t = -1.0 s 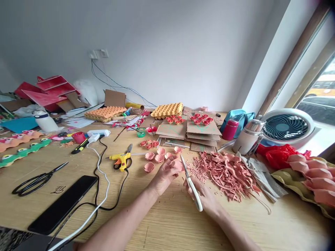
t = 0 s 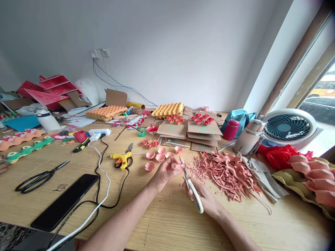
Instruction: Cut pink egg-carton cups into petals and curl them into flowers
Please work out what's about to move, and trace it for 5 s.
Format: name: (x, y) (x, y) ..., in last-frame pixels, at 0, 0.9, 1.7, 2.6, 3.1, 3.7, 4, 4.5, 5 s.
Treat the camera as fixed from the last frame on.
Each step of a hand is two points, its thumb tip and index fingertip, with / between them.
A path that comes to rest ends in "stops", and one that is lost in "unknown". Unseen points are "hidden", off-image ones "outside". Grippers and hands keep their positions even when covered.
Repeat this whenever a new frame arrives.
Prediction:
white-handled scissors: (189, 184) (191, 185) (191, 184) (193, 179) (202, 175) (203, 174) (200, 175) (201, 173) (197, 175)
pink egg-carton cup: (176, 167) (177, 167) (177, 165) (178, 169) (184, 175) (163, 179) (162, 183) (164, 184) hidden
pink egg-carton cup: (167, 169) (167, 169) (167, 169) (167, 169) (167, 169) (167, 169) (167, 169) (169, 168) (162, 181)
left hand: (181, 171)/(177, 166) (182, 174)/(179, 168) (180, 170)/(178, 159) (182, 171)/(183, 164) (186, 181)/(188, 173) (168, 176)/(168, 179) (165, 186)/(165, 186) (172, 170)/(173, 171) (167, 188)/(166, 179)
right hand: (187, 190)/(186, 191) (190, 190)/(189, 194) (189, 189)/(190, 195) (191, 184)/(193, 191) (200, 179)/(195, 186) (200, 179)/(197, 185) (197, 180)/(195, 186) (198, 180)/(196, 185) (195, 182)/(192, 187)

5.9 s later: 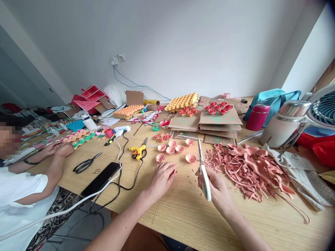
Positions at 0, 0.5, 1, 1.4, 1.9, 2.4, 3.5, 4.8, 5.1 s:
white-handled scissors: (203, 169) (203, 169) (203, 169) (203, 169) (204, 169) (207, 167) (208, 162) (206, 172) (204, 173)
pink egg-carton cup: (173, 172) (173, 172) (171, 172) (171, 171) (171, 170) (176, 161) (174, 159) stops
left hand: (174, 173)/(180, 167) (175, 174)/(179, 167) (176, 177)/(177, 163) (174, 179)/(179, 165) (173, 174)/(175, 159) (180, 164)/(182, 153) (189, 159)/(187, 162) stops
right hand: (199, 174)/(197, 179) (199, 174)/(197, 179) (199, 175)/(197, 179) (199, 175)/(199, 181) (200, 174)/(200, 182) (204, 172)/(200, 177) (205, 165)/(208, 174) (206, 177)/(213, 182) (205, 179)/(210, 180)

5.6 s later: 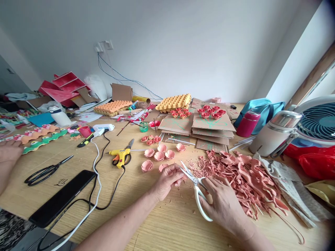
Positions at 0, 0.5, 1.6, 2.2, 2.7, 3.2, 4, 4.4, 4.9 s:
white-handled scissors: (197, 185) (197, 186) (197, 190) (197, 190) (202, 183) (207, 176) (212, 174) (208, 178) (198, 187)
pink egg-carton cup: (180, 172) (182, 173) (180, 172) (181, 171) (186, 176) (189, 189) (192, 182) (191, 179) (181, 168)
left hand: (185, 173)/(183, 175) (188, 178)/(187, 177) (189, 178)/(190, 179) (189, 179)/(189, 178) (187, 177)/(185, 178) (191, 191)/(186, 189) (194, 191)/(195, 174) (194, 192)/(200, 184) (182, 173)/(179, 171)
right hand: (200, 193)/(204, 195) (197, 195)/(201, 192) (196, 201)/(206, 203) (197, 200)/(206, 204) (200, 189)/(211, 197) (200, 189)/(203, 188) (199, 188)/(202, 180) (195, 190)/(198, 183) (193, 195)/(200, 200)

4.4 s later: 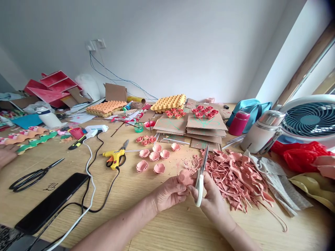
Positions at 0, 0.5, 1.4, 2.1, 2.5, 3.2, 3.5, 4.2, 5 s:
white-handled scissors: (201, 176) (191, 185) (189, 188) (189, 188) (189, 188) (189, 188) (189, 188) (189, 188) (190, 183)
pink egg-carton cup: (185, 177) (175, 167) (175, 168) (175, 169) (175, 169) (176, 169) (175, 168) (174, 166) (175, 166)
left hand: (188, 189)/(194, 182) (176, 172)/(173, 170) (179, 174)/(177, 175) (180, 175)/(179, 175) (179, 175)/(179, 177) (180, 175)/(180, 175) (179, 175)/(179, 176) (177, 174)/(173, 176) (177, 175)/(173, 175)
right hand: (188, 187)/(191, 181) (187, 193)/(194, 197) (185, 196)/(189, 200) (185, 196)/(189, 200) (185, 196)/(190, 200) (186, 196)/(191, 200) (187, 196)/(190, 201) (187, 195)/(192, 203) (187, 190)/(192, 197)

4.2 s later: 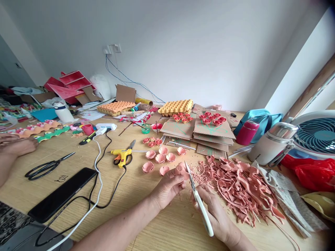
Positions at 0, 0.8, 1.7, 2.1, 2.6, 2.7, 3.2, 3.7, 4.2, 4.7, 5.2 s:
white-handled scissors: (196, 194) (197, 189) (206, 181) (201, 192) (205, 185) (204, 187) (198, 188) (198, 188) (198, 189) (198, 192) (198, 193)
pink egg-carton cup: (182, 169) (183, 170) (189, 190) (186, 183) (189, 180) (188, 179) (182, 174) (183, 176) (185, 178) (184, 178) (179, 175)
left hand: (185, 178)/(180, 179) (185, 179)/(181, 179) (189, 184)/(191, 177) (184, 177)/(190, 172) (188, 177)/(188, 180) (187, 175)/(186, 180) (185, 172)/(186, 174) (187, 176)/(189, 178) (188, 178)/(191, 181) (188, 179)/(192, 182) (189, 181)/(191, 182)
right hand: (193, 201)/(198, 209) (194, 195)/(198, 204) (198, 192)/(200, 193) (205, 189)/(196, 206) (203, 188)/(204, 200) (199, 193)/(206, 201) (199, 196)/(205, 199) (200, 197)/(205, 198) (198, 199)/(203, 198) (197, 202)/(205, 204) (198, 204)/(205, 205)

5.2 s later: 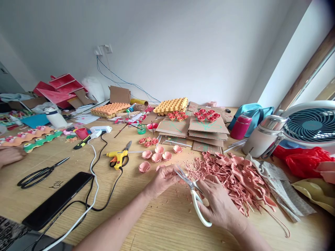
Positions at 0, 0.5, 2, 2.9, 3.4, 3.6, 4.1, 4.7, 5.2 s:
white-handled scissors: (193, 189) (193, 191) (197, 179) (204, 177) (196, 182) (196, 183) (191, 189) stops
pink egg-carton cup: (174, 172) (174, 174) (184, 187) (186, 176) (178, 166) (176, 165) (175, 167) (177, 168) (178, 170)
left hand: (184, 177)/(186, 179) (182, 178)/(183, 180) (192, 201)/(192, 178) (188, 183)/(187, 181) (178, 172)/(177, 171) (176, 170)/(174, 171) (177, 171)/(175, 173) (182, 177)/(180, 176) (184, 178)/(182, 179)
right hand: (194, 199)/(201, 200) (194, 199)/(200, 201) (189, 192)/(192, 186) (192, 188)/(196, 183) (199, 182)/(192, 197) (191, 189)/(196, 198) (188, 195)/(193, 200) stops

